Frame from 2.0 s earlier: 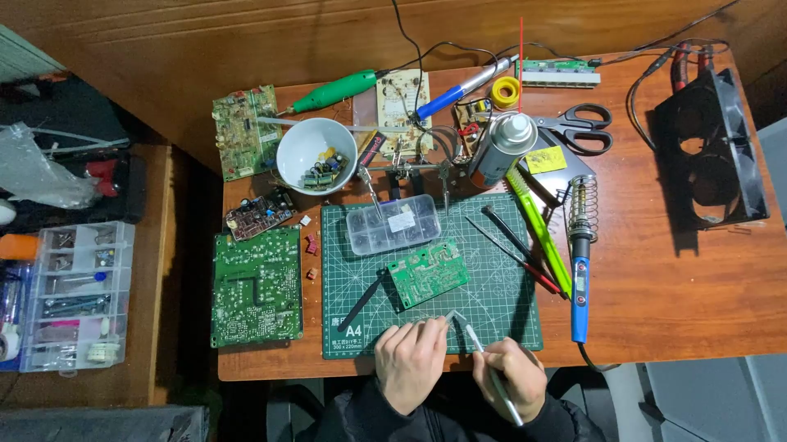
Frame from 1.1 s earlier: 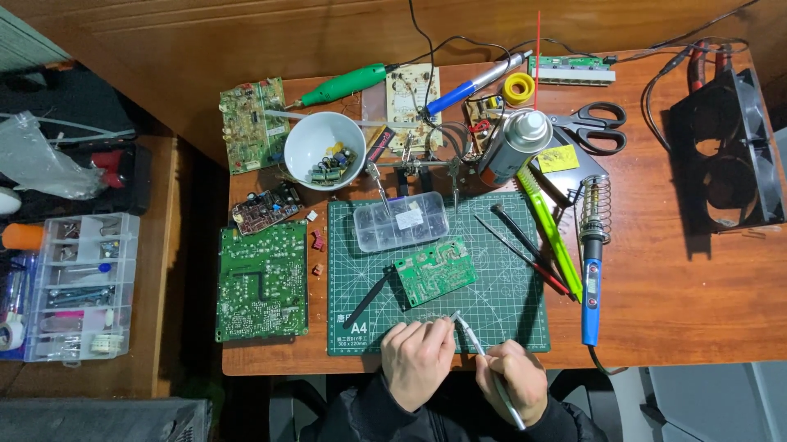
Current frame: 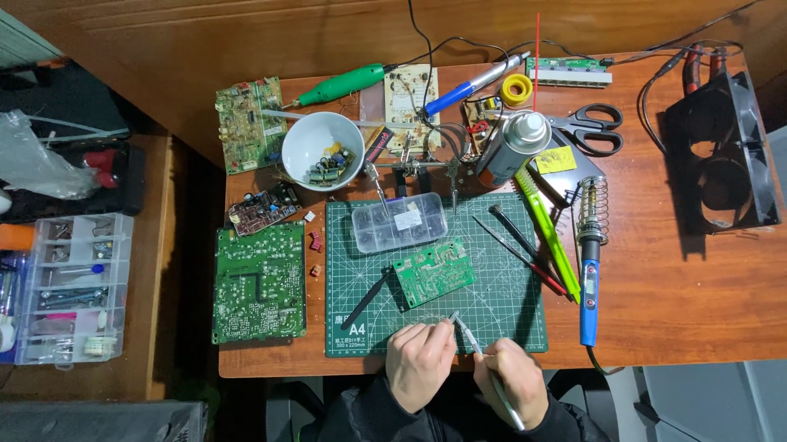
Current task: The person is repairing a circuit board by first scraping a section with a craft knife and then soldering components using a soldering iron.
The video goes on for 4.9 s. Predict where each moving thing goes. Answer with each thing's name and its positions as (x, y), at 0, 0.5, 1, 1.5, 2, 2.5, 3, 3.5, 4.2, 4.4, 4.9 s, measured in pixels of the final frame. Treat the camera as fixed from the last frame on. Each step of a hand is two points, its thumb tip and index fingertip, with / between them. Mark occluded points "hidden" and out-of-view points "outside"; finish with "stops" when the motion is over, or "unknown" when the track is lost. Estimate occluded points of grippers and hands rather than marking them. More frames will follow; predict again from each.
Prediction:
silver craft knife: (489, 371) (486, 365) (484, 358) (494, 367) (502, 364) (512, 360) (492, 368) (488, 367) (487, 367) (485, 364) (490, 360)
left hand: (449, 323)/(442, 346) (447, 324)/(445, 339) (450, 321)/(437, 347) (450, 322)/(440, 339) (450, 322)/(441, 327) (452, 322)/(442, 324) (450, 322)/(442, 323) (449, 319)/(440, 332) (449, 321)/(442, 334) (451, 324)/(445, 324) (450, 320)/(439, 338)
right hand: (478, 356)/(491, 371) (472, 348)/(486, 365) (471, 342)/(485, 358) (483, 350)/(496, 380) (491, 345)/(504, 368) (502, 342)/(513, 363) (479, 351)/(495, 374) (479, 352)/(494, 373) (476, 353)/(487, 368) (474, 350)/(486, 365) (480, 349)/(495, 366)

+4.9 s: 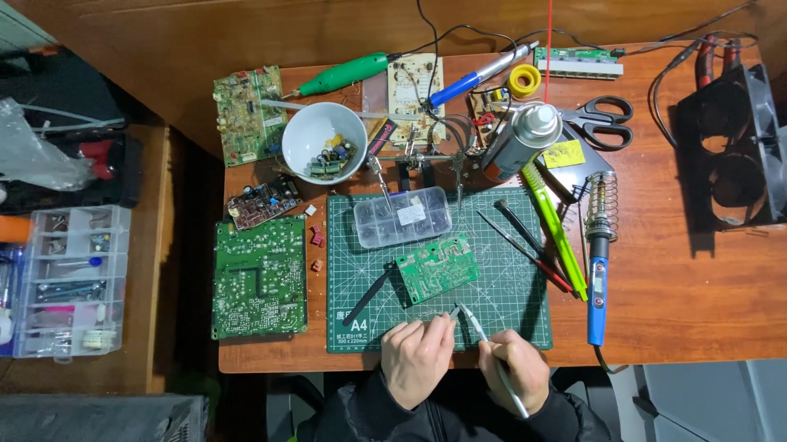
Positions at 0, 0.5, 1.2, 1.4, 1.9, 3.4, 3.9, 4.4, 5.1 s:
silver craft knife: (493, 359) (514, 356) (518, 357) (523, 352) (518, 355) (488, 365) (489, 365) (487, 359) (489, 353)
thin gray strip: (453, 313) (482, 305) (468, 304) (462, 307) (459, 312) stops
left hand: (452, 318)/(441, 336) (481, 315)/(475, 312) (468, 312)/(460, 315) (464, 316)/(455, 315) (460, 321)/(449, 323) (456, 317)/(448, 320) (456, 318)/(449, 324) (453, 318)/(450, 317) (455, 317)/(449, 329)
right hand: (482, 347)/(498, 364) (500, 348)/(509, 350) (505, 343)/(519, 357) (510, 340)/(523, 353) (506, 338)/(520, 354) (478, 350)/(490, 369) (477, 350)/(489, 365) (474, 342)/(488, 359) (474, 335)/(492, 354)

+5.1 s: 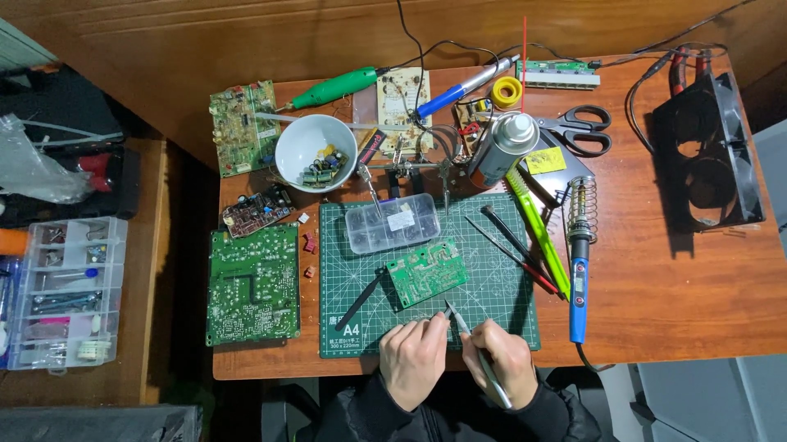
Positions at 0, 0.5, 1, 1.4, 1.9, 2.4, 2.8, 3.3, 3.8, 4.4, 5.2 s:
thin gray strip: (446, 314) (442, 313) (441, 315) (421, 319) (404, 318) (391, 318) stops
black curved tweezers: (357, 302) (357, 302) (357, 302) (357, 302) (357, 302) (357, 302) (360, 304) (357, 303) (358, 302) (365, 306) (375, 300)
left hand: (446, 319)/(441, 331) (445, 320)/(439, 327) (446, 319)/(437, 322) (427, 323)/(421, 323) (405, 322)/(399, 320) (382, 305)/(376, 300) (373, 294)/(370, 288) (361, 294)/(361, 288) (356, 307)/(362, 287) (372, 305)/(370, 282) (408, 301)/(379, 256)

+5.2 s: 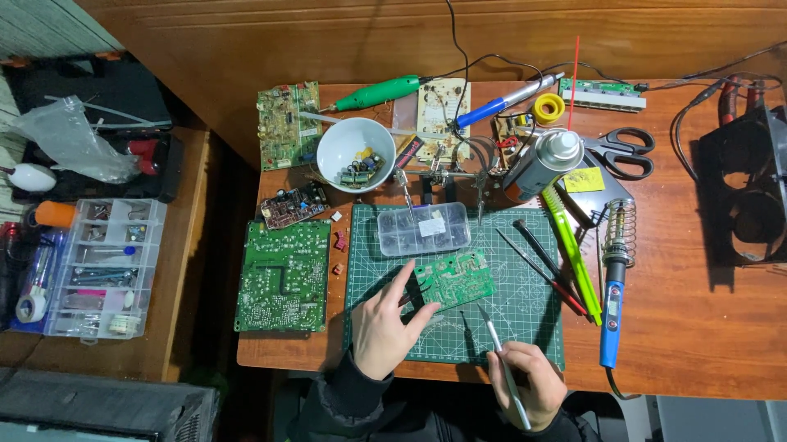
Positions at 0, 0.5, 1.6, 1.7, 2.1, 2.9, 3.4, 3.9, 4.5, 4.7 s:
black curved tweezers: (401, 303) (405, 305) (408, 305) (408, 305) (408, 307) (408, 310) (414, 329) (405, 316) (410, 320) (412, 326)
left hand: (436, 307)/(411, 260) (436, 309)/(420, 273) (435, 307)/(416, 268) (435, 307)/(415, 266) (435, 305)/(414, 265) (431, 309)/(417, 279) (441, 332)/(426, 314) (423, 315)/(415, 309) (417, 322)/(423, 319) (417, 324)/(424, 329)

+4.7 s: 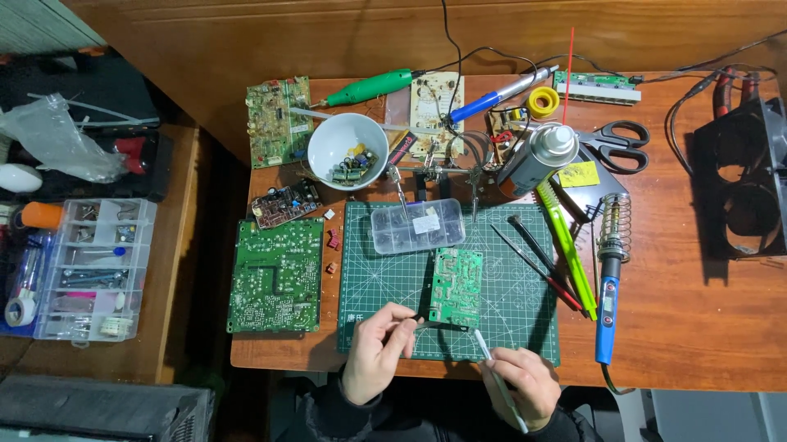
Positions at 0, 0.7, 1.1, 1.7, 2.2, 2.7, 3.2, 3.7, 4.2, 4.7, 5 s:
silver craft knife: (496, 373) (494, 374) (494, 375) (491, 375) (489, 374) (498, 371) (530, 318) (528, 293) stops
black curved tweezers: (407, 325) (419, 325) (421, 325) (423, 325) (423, 325) (420, 324) (422, 319) (420, 324) (411, 323) (416, 313) (420, 309)
blue soldering iron with display: (609, 285) (609, 285) (609, 285) (609, 285) (609, 285) (609, 285) (609, 285) (609, 285) (614, 299) (564, 363) (529, 350)
left hand: (412, 323)/(419, 327) (423, 323)/(431, 332) (425, 323)/(433, 331) (427, 323)/(435, 333) (428, 322)/(435, 333) (425, 322)/(433, 333) (423, 322)/(428, 326) (422, 326)/(427, 328) (414, 322)/(418, 321) (418, 312)/(420, 311) (422, 308)/(422, 309)
right hand: (480, 364)/(490, 365) (479, 366)/(488, 365) (480, 366)/(487, 365) (479, 365)/(484, 366) (475, 367)/(481, 365) (485, 365)/(489, 363) (526, 338)/(528, 322) (559, 320)/(628, 292) (600, 322)/(620, 284) (566, 387)/(563, 343) (511, 343)/(519, 328)

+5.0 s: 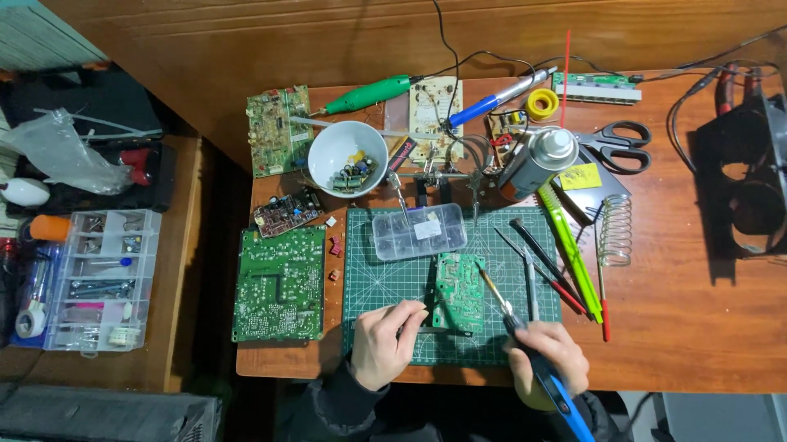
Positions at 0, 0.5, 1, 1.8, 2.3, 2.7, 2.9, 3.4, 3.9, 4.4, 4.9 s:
blue soldering iron with display: (531, 352) (531, 345) (541, 362) (542, 370) (551, 369) (566, 362) (562, 362) (557, 363) (552, 360) (541, 358) (537, 359)
right hand: (513, 345)/(520, 331) (503, 339)/(516, 325) (531, 357)/(539, 349) (536, 362)/(541, 365) (546, 359)/(550, 360) (563, 353)/(570, 355) (560, 354)/(567, 354) (551, 352)/(558, 358) (542, 348)/(549, 352) (533, 345)/(538, 351) (529, 347)/(531, 352)

